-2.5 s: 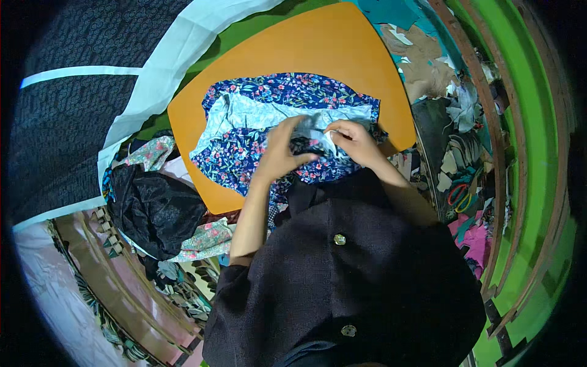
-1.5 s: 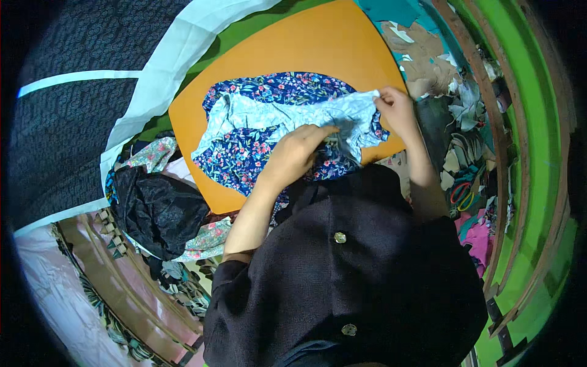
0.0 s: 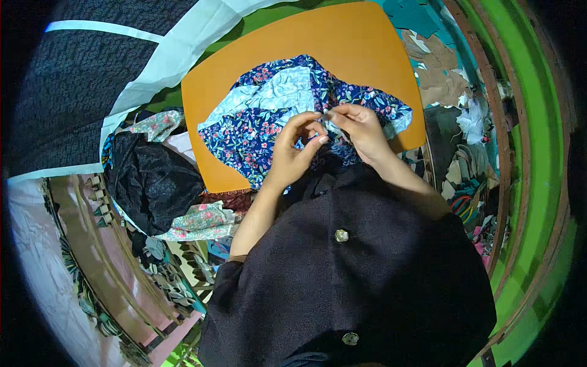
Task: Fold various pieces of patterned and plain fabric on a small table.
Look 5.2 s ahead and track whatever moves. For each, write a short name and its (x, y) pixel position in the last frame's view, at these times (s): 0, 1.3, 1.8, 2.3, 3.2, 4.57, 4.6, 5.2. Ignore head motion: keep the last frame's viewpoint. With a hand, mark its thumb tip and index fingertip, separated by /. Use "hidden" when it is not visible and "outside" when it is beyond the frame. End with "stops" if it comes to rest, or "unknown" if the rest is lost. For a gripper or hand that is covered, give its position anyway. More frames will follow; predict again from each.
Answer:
navy floral fabric: (284, 115) (280, 107) (308, 122) (296, 133) (279, 249) (292, 317) (290, 315) (266, 324)
left hand: (326, 140)/(318, 116) (324, 116)/(321, 105) (219, 120)/(208, 120) (159, 146)/(165, 143) (187, 233)/(195, 234) (290, 330)/(291, 319) (288, 326)/(289, 316) (179, 349)/(185, 332)
right hand: (331, 115)/(328, 114) (341, 114)/(338, 109) (450, 83)/(445, 79) (476, 83)/(473, 78) (433, 203)/(438, 190) (293, 300)/(289, 295) (291, 298)/(287, 294) (274, 310)/(268, 299)

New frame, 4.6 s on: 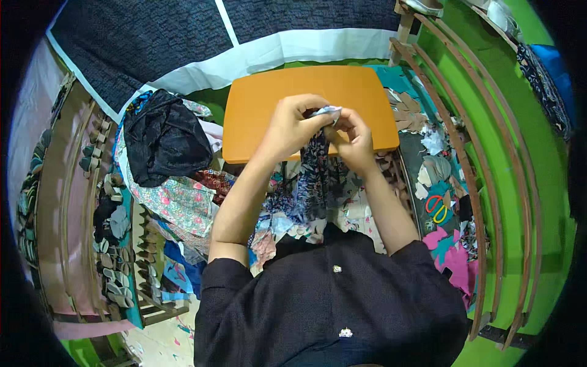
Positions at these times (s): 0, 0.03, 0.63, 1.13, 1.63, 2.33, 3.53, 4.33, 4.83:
navy floral fabric: (314, 174) (312, 172) (299, 145) (245, 127) (280, 158) (330, 165) (270, 131) (265, 144) (283, 169)
left hand: (332, 113)/(333, 109) (330, 115)/(330, 111) (260, 58)/(265, 67) outside (198, 94)/(207, 99) (314, 133)/(321, 122) (250, 80)/(258, 76) (236, 84)/(245, 82) (224, 147)/(226, 149)
right hand: (324, 134)/(327, 114) (322, 133)/(325, 116) (316, 116)/(312, 111) (316, 158)/(314, 140) (346, 120)/(341, 107) (341, 125)/(342, 114) (312, 152)/(313, 148) (298, 203)/(303, 198) (337, 160)/(346, 161)

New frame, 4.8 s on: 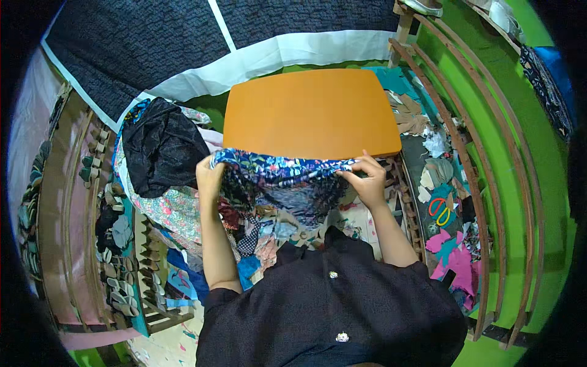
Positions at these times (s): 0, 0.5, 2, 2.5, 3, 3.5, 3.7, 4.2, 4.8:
navy floral fabric: (286, 182) (303, 214) (296, 188) (295, 187) (287, 186) (314, 191) (318, 184) (325, 135) (317, 118)
left hand: (225, 160)/(227, 161) (317, 199)/(317, 180) (244, 136)/(243, 136) (264, 147)/(263, 143) (260, 145)/(260, 144) (301, 179)/(292, 159) (325, 171)/(321, 157) (327, 105)/(323, 105) (306, 71)/(303, 73)
right hand: (341, 172)/(350, 172) (320, 195)/(333, 188) (358, 196)/(363, 190) (346, 196)/(350, 191) (340, 182)/(343, 181) (339, 162)/(334, 157) (330, 159)/(324, 153) (341, 125)/(342, 118) (337, 149)/(340, 143)

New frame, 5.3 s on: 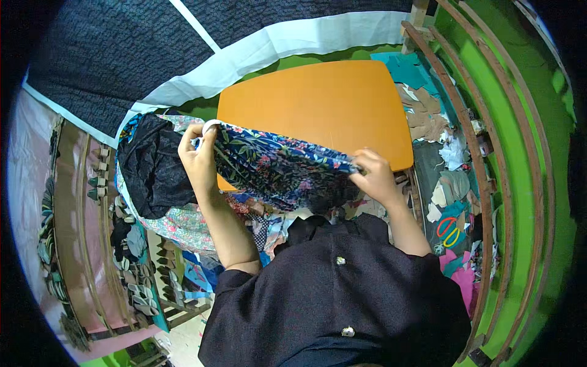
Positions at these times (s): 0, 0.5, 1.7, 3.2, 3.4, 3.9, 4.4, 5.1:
navy floral fabric: (280, 165) (280, 166) (251, 172) (273, 87) (286, 86) (297, 125) (293, 121) (298, 139)
left hand: (214, 128)/(214, 133) (215, 125)/(215, 130) (176, 125)/(173, 118) (113, 33)/(118, 32) (143, 34)/(149, 35) (227, 90)/(224, 93) (310, 128)/(310, 116) (300, 124)/(302, 120)
right hand: (358, 169)/(359, 163) (353, 180)/(348, 171) (324, 202)/(325, 199) (435, 24)/(434, 12) (411, 8)/outside (351, 78)/(352, 74) (313, 125)/(312, 120) (358, 118)/(362, 112)

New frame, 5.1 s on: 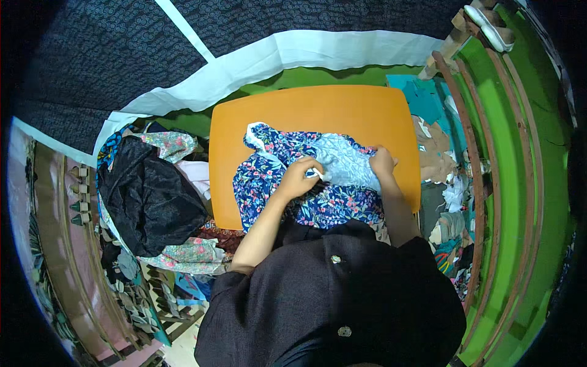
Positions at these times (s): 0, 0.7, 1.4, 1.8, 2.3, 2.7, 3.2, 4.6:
navy floral fabric: (307, 183) (304, 190) (306, 195) (303, 202) (308, 200) (308, 199) (301, 195) (314, 190)
left hand: (316, 177)/(319, 173) (331, 182)/(328, 177) (327, 184)/(326, 179) (321, 198)/(322, 193) (305, 184)/(304, 179) (310, 178)/(308, 172) (336, 191)/(338, 187) (253, 145)/(256, 131)
right hand: (371, 157)/(374, 149) (347, 163)/(343, 159) (344, 188)/(336, 170) (339, 198)/(332, 191) (368, 189)/(368, 182) (368, 166)/(368, 158) (335, 181)/(333, 161) (401, 148)/(395, 143)

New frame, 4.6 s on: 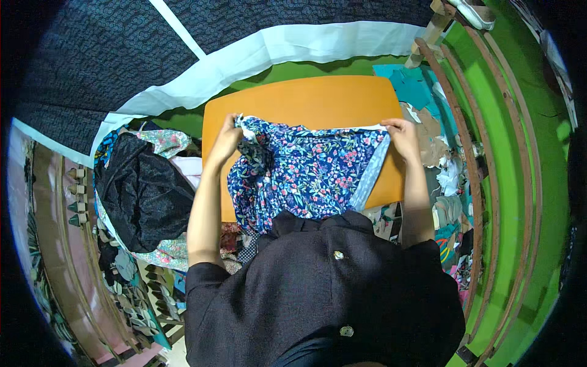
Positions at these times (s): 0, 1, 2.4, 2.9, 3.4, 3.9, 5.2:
navy floral fabric: (303, 172) (311, 174) (328, 213) (326, 207) (313, 205) (309, 209) (314, 232)
left hand: (242, 131)/(244, 118) (134, 72)/(130, 79) (341, 197)/(321, 175) (330, 207)/(310, 182) (308, 217)/(295, 201) (296, 227)/(281, 212) (285, 251)/(272, 237)
right hand: (388, 128)/(381, 124) (464, 54)/(461, 46) (355, 190)/(367, 179) (339, 202)/(347, 187) (317, 195)/(313, 183) (309, 194)/(308, 185) (342, 210)/(337, 202)

